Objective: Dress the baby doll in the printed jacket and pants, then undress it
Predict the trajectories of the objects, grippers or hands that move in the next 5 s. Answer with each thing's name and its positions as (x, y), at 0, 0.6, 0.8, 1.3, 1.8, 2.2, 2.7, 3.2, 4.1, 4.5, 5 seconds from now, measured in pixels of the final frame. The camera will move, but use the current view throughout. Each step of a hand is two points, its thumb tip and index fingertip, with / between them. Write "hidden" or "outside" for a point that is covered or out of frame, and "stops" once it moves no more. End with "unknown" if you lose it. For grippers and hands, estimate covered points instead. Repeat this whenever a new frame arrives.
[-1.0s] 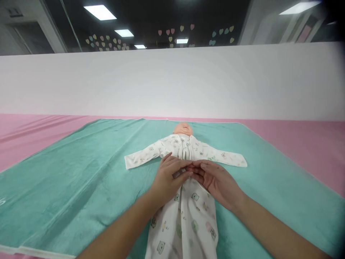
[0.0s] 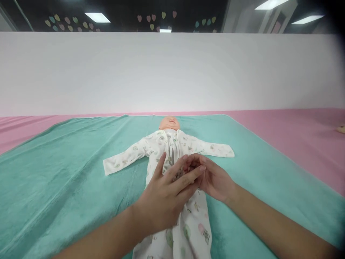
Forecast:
white printed baby jacket: (171, 151) (171, 154) (172, 155) (172, 156) stops
left hand: (183, 194)/(201, 183) (173, 189)/(189, 183) (170, 187)/(180, 188) (170, 187)/(180, 189) (171, 189)/(180, 192) (157, 172)/(165, 175) (173, 180)/(169, 170) (168, 188)/(176, 190) (161, 173)/(159, 181) (166, 178)/(159, 189) (166, 174)/(167, 179)
right hand: (200, 156)/(189, 162) (193, 169)/(193, 166) (194, 169)/(197, 168) (196, 162)/(200, 171) (200, 152)/(208, 173) (202, 155)/(213, 172) (193, 170)/(197, 172) (190, 173)/(206, 181) (190, 175)/(195, 186) (185, 184)/(191, 192) (188, 178)/(190, 185)

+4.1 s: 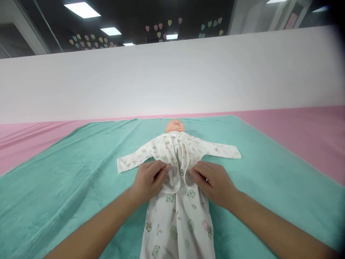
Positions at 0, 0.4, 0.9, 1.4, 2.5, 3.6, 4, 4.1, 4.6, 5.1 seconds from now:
white printed baby jacket: (178, 156) (178, 156) (178, 156) (178, 154) (173, 154) (171, 158) stops
left hand: (167, 169)/(165, 177) (171, 174)/(164, 183) (171, 171)/(172, 175) (172, 169)/(180, 161) (171, 168)/(174, 170) (168, 159)/(169, 160) stops
right hand: (193, 172)/(198, 182) (188, 180)/(194, 187) (191, 175)/(194, 181) (190, 171)/(179, 164) (181, 163)/(188, 166) (176, 150)/(183, 156) (171, 158)/(176, 165) (171, 158)/(176, 165) (171, 161)/(175, 169) (171, 169)/(174, 169)

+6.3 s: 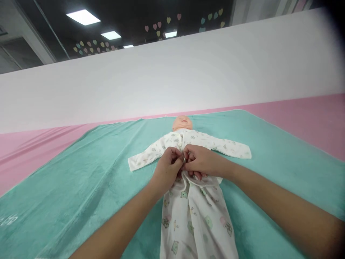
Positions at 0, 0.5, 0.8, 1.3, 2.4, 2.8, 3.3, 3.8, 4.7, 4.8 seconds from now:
left hand: (182, 157)/(181, 157) (181, 155)/(176, 157) (181, 155)/(172, 157) (180, 154)/(173, 157) (183, 144)/(182, 146) (183, 141)/(182, 143) (189, 137)/(187, 138) (187, 137)/(182, 138) stops
right hand: (187, 168)/(187, 162) (188, 159)/(185, 158) (186, 158)/(185, 158) (186, 158)/(184, 157) (188, 141)/(192, 145) (186, 137)/(188, 141) (190, 137)/(190, 136) (188, 138)/(187, 137) (188, 135)/(187, 138) (188, 135)/(186, 138)

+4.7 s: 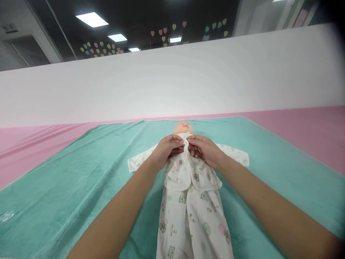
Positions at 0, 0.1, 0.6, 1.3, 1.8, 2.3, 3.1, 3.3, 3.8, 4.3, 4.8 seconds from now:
left hand: (185, 142)/(182, 142) (185, 142)/(182, 142) (187, 140)/(183, 141) (184, 146)/(182, 140) (185, 145)/(182, 141) (186, 144)/(181, 141) (185, 144)/(179, 141) (184, 144)/(179, 140) (177, 140)/(180, 133) (180, 141)/(182, 138) (180, 141)/(180, 140)
right hand: (189, 140)/(187, 142) (189, 140)/(187, 143) (188, 144)/(185, 143) (188, 147)/(185, 142) (189, 146)/(186, 142) (189, 147)/(187, 143) (188, 141)/(188, 145) (189, 143)/(188, 143) (190, 140)/(188, 137) (185, 139)/(181, 133) (182, 139)/(186, 136)

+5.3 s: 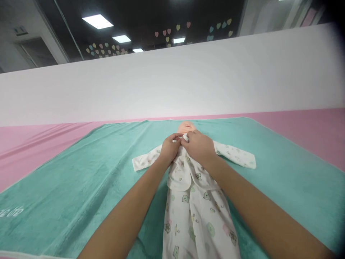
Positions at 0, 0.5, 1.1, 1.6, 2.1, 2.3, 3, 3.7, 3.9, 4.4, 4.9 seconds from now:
right hand: (184, 139)/(188, 141) (184, 140)/(189, 140) (190, 132)/(191, 135) (188, 137)/(188, 136) (192, 139)/(197, 144) (191, 135)/(193, 140) (186, 137)/(186, 138) stops

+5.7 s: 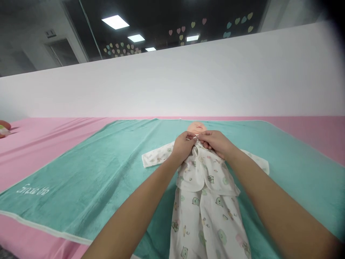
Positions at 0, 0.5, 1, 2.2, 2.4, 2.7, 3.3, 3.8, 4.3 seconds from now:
left hand: (196, 139)/(196, 138) (197, 140)/(196, 137) (193, 140)/(196, 138) (182, 141)/(185, 140) (181, 141)/(181, 143) (175, 148)/(172, 147) (151, 153)/(147, 148) (152, 153)/(151, 150) (143, 152)/(142, 152)
right hand: (198, 137)/(201, 141) (198, 137)/(204, 141) (198, 138)/(204, 141) (203, 136)/(203, 136) (214, 136)/(213, 135) (225, 148)/(221, 144) (256, 154)/(260, 158) (260, 154)/(260, 150) (264, 157)/(261, 148)

